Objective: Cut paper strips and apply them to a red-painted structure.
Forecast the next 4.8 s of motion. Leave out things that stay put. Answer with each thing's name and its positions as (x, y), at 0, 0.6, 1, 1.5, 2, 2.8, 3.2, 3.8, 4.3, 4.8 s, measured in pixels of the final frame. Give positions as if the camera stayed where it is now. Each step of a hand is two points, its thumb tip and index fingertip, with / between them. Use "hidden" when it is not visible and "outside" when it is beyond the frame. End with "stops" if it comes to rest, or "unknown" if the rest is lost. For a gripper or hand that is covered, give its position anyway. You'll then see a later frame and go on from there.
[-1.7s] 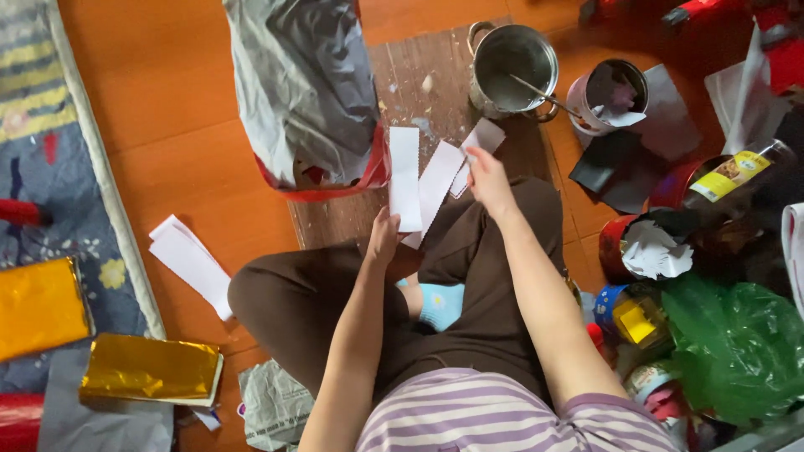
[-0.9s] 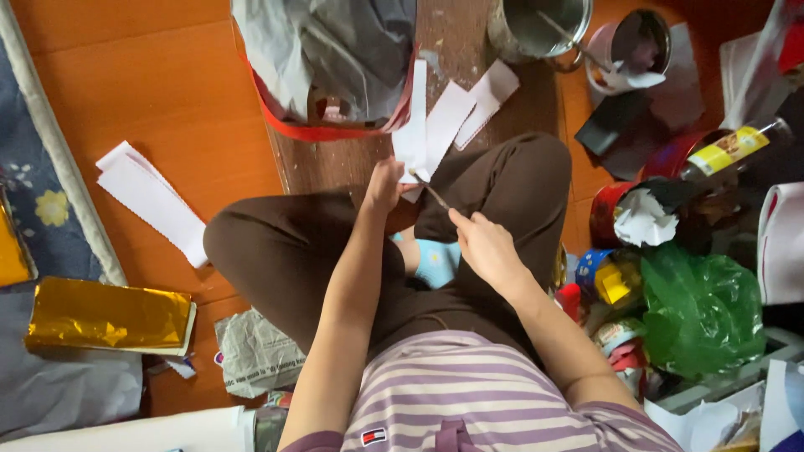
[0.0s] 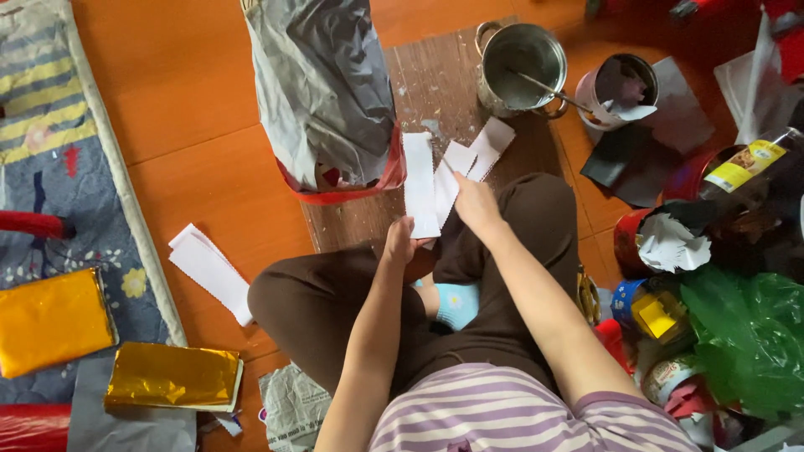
red paper strip with white back: (421, 185) (414, 197) (423, 205) (424, 205) (422, 212) (417, 265) (377, 265) (357, 236) (348, 222) (342, 227)
red paper strip with white back: (450, 176) (450, 176) (453, 202) (460, 222) (461, 225) (449, 256) stops
thin glue stick: (452, 171) (521, 104) (537, 124) stops
left hand: (415, 217)/(416, 225) (410, 228)/(403, 220) (415, 239)/(412, 224) (416, 252)/(418, 223) (418, 250)/(418, 235) (414, 294)/(412, 290) (313, 301)/(311, 299) (261, 269)/(271, 260) (243, 239)/(256, 231) (235, 219)/(258, 212)
right hand: (459, 189)/(450, 175) (527, 130)/(523, 131) (454, 244)/(455, 239) (447, 259)/(448, 256) (441, 261)/(445, 263) (425, 252)/(420, 237) (433, 244)/(431, 243) (434, 209)/(434, 208) (426, 196)/(429, 203) (419, 202)/(407, 203)

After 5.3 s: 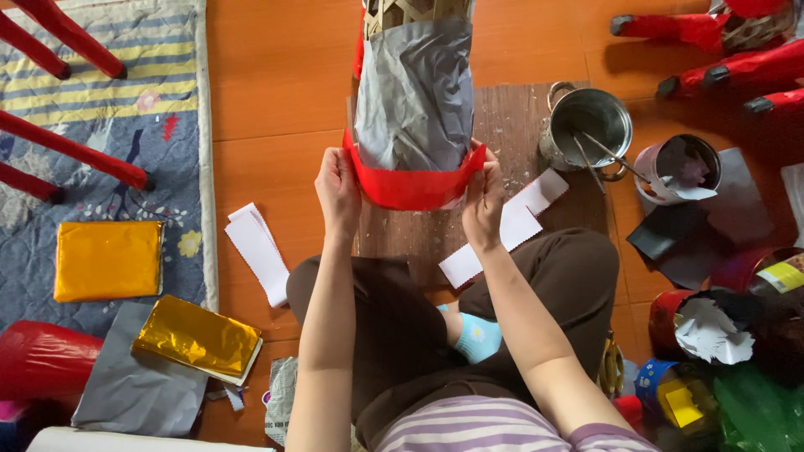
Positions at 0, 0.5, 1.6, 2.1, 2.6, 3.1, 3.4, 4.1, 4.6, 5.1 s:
red paper strip with white back: (475, 257) (475, 257) (475, 257) (475, 257) (475, 257) (495, 237) (488, 225) (477, 199) (475, 200) (471, 204)
thin glue stick: (589, 164) (589, 164) (589, 164) (589, 164) (589, 164) (589, 164) (583, 145) (556, 174) (530, 208) (482, 184)
left hand: (344, 148)/(358, 168) (350, 149)/(359, 162) (367, 180)/(357, 143) (350, 171)/(360, 137) (370, 203)/(366, 191) (460, 264)/(446, 248) (450, 251)/(445, 245) (453, 234)/(452, 230) (467, 242)/(469, 228) (465, 246)/(468, 237)
right hand: (475, 170)/(460, 171) (467, 163)/(464, 152) (452, 183)/(460, 135) (449, 173)/(461, 124) (476, 185)/(491, 153) (535, 174)/(544, 178) (589, 173)/(590, 153) (563, 180)/(548, 176) (541, 201)/(532, 193) (502, 217)/(492, 202)

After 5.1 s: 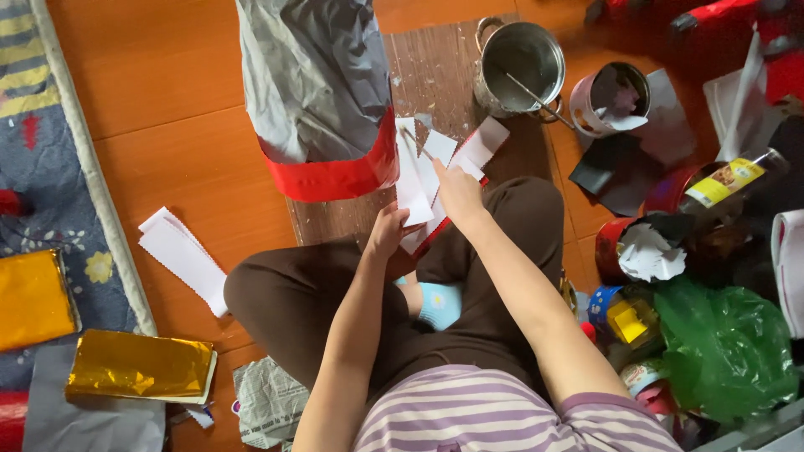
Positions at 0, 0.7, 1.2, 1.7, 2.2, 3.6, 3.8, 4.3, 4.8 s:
red paper strip with white back: (410, 176) (415, 162) (415, 167) (413, 172) (412, 178) (420, 265) (416, 257) (323, 215) (317, 163)
thin glue stick: (421, 148) (441, 241) (421, 146) (438, 146) (415, 147) (552, 137) stops
left hand: (412, 219)/(414, 208) (414, 224)/(406, 210) (408, 211)/(412, 209) (405, 211)/(402, 209) (395, 225)/(405, 214) (370, 260)/(366, 244) (353, 269)/(345, 266) (167, 213)/(198, 206) (164, 128)/(201, 142)
right hand: (446, 182)/(433, 167) (482, 275)/(464, 260) (442, 177)/(437, 170) (454, 176)/(445, 164) (432, 174)/(426, 168) (467, 236)/(461, 236) (489, 210)/(482, 208) (439, 174)/(441, 179) (413, 144)/(413, 179)

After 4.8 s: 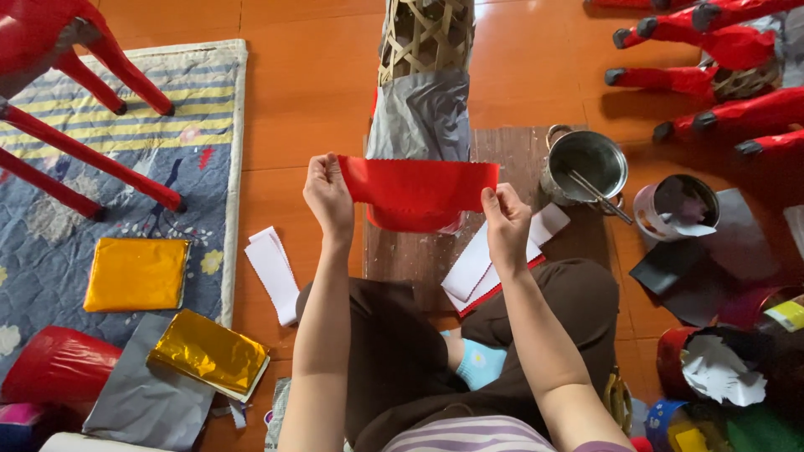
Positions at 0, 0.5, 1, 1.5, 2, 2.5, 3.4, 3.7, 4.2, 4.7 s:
red paper strip with white back: (417, 183) (422, 190) (421, 192) (420, 196) (418, 194) (407, 214) stops
red paper strip with white back: (469, 266) (469, 266) (469, 266) (469, 266) (469, 266) (469, 266) (486, 262) (483, 259) (477, 268) (472, 263)
thin glue stick: (595, 196) (595, 196) (595, 196) (595, 196) (595, 196) (595, 196) (607, 193) (607, 196) (599, 209) (562, 213)
left hand: (325, 153)/(340, 167) (349, 156)/(360, 172) (367, 165)/(372, 180) (368, 172)/(368, 171) (366, 198)/(375, 173) (348, 203)/(350, 180) (465, 298)/(451, 286) (463, 298)/(451, 286) (460, 294)/(450, 288) (457, 284)/(458, 286)
right hand: (484, 189)/(479, 216) (479, 195)/(468, 211) (469, 191)/(467, 198) (470, 191)/(462, 173) (465, 201)/(464, 168) (464, 213)/(468, 181) (609, 210)/(609, 208) (619, 210)/(620, 212) (611, 221)/(611, 219) (558, 253)/(562, 238)

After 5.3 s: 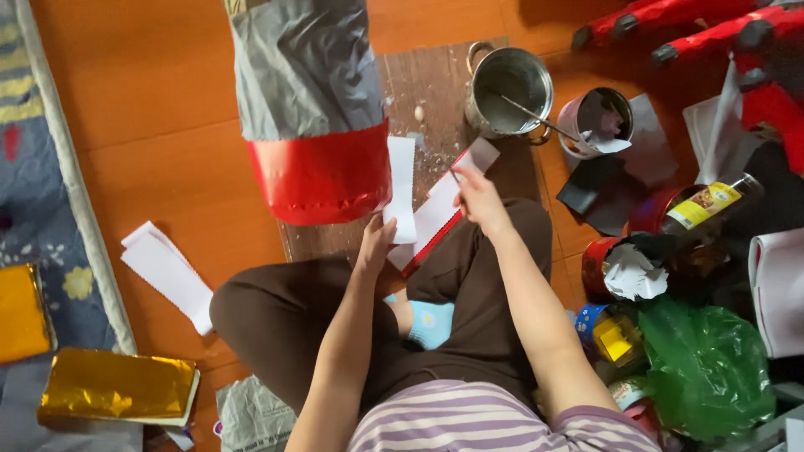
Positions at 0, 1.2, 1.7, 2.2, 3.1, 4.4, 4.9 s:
red paper strip with white back: (401, 190) (399, 187) (398, 190) (403, 191) (309, 162) (301, 98) (297, 98)
thin glue stick: (457, 180) (422, 190) (421, 166) (466, 153) (498, 113) stops
left hand: (394, 219)/(390, 212) (393, 223)/(393, 220) (390, 235)/(380, 228) (391, 248)/(399, 236) (205, 193)/(193, 187) (234, 125)/(230, 79) (209, 125)/(210, 75)
right hand: (463, 180)/(455, 168) (452, 229)/(441, 211) (438, 198)/(432, 183) (459, 174)/(453, 167) (420, 120)/(415, 127) (369, 98)/(368, 104) (376, 105)/(362, 67)

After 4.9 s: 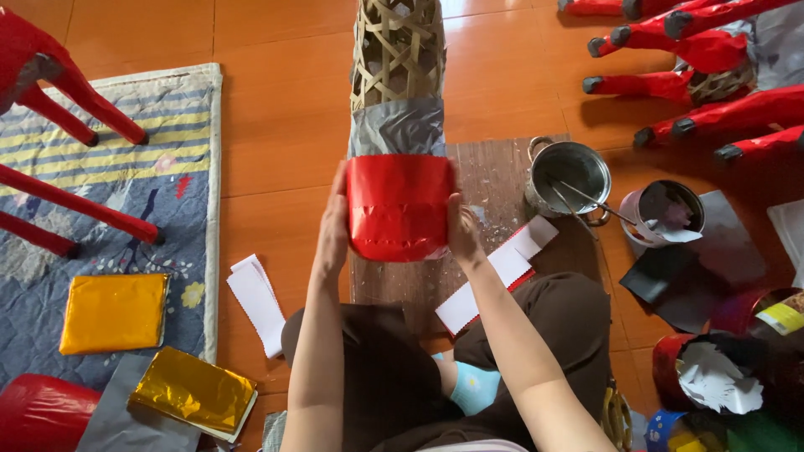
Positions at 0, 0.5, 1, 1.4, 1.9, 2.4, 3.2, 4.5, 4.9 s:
thin glue stick: (572, 212) (572, 212) (572, 212) (572, 212) (572, 212) (572, 212) (572, 212) (542, 216) (535, 240)
small gray paper piece: hidden hidden hidden hidden hidden hidden (427, 338) (433, 321) (431, 305)
left hand: (338, 192)/(344, 162) (347, 199)/(351, 167) (317, 202)/(335, 182) (233, 353)/(224, 346) (226, 381)/(226, 384) (291, 370)/(277, 366) (445, 338)/(450, 329) (418, 299)/(412, 295) (405, 305)/(403, 285)
right hand: (456, 191)/(449, 164) (453, 185)/(410, 195) (443, 191)/(448, 161) (462, 299)/(457, 281) (429, 306)/(422, 286) (431, 302)/(427, 291) (546, 274)/(546, 265) (542, 252)/(538, 246) (542, 255)/(524, 255)

